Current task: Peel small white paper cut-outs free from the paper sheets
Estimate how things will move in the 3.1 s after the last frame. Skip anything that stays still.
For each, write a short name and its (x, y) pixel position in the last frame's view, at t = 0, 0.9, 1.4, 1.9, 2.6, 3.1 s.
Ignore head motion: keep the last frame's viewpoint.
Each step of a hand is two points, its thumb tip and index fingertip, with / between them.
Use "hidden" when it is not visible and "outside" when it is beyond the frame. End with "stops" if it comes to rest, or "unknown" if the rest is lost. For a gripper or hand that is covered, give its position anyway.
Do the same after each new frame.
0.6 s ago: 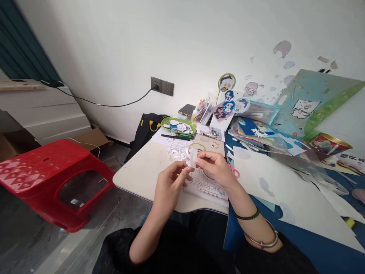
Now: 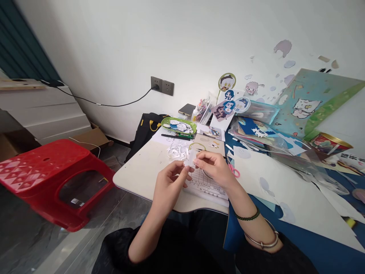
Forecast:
right hand: (195, 161)/(196, 167) (192, 164)/(187, 166) (192, 164)/(187, 167) (202, 156)/(198, 158) (194, 160)/(190, 163) (197, 158)/(196, 163)

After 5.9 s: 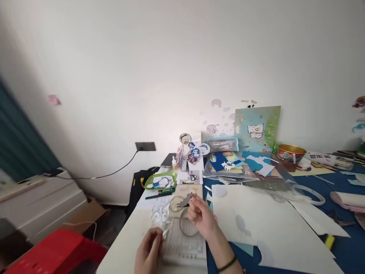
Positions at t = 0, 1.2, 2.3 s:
small white paper cut-out: (186, 200) (190, 208) (144, 260)
left hand: (163, 232)/(163, 236) (165, 233)/(164, 235) (126, 237)/(153, 215)
right hand: (193, 197)/(191, 199) (196, 198)/(201, 206) (146, 264)/(147, 254)

